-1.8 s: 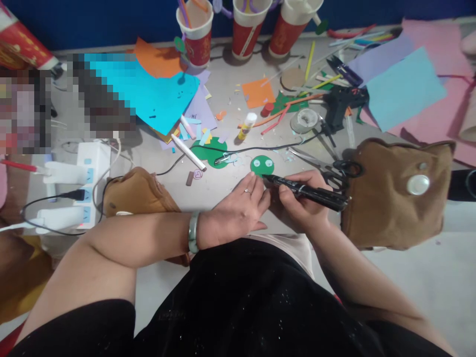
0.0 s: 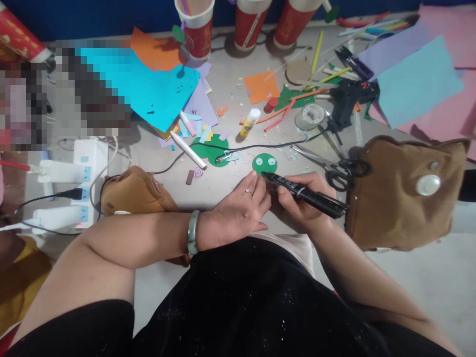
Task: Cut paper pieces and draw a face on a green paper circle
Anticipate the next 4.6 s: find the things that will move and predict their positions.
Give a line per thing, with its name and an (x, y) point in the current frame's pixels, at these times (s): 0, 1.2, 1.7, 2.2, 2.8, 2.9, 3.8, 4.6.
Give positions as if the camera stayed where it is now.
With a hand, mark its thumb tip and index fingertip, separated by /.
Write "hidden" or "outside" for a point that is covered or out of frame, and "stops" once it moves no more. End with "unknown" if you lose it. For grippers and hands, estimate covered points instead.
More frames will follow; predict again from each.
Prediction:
black marker pen: (305, 193) (312, 193) (312, 193) (314, 193) (319, 196) (314, 196) stops
right hand: (275, 186)/(281, 179) (280, 185)/(288, 181) (280, 184)/(287, 182) (283, 183)/(289, 179) (287, 184)/(293, 182) (283, 186)/(289, 182) stops

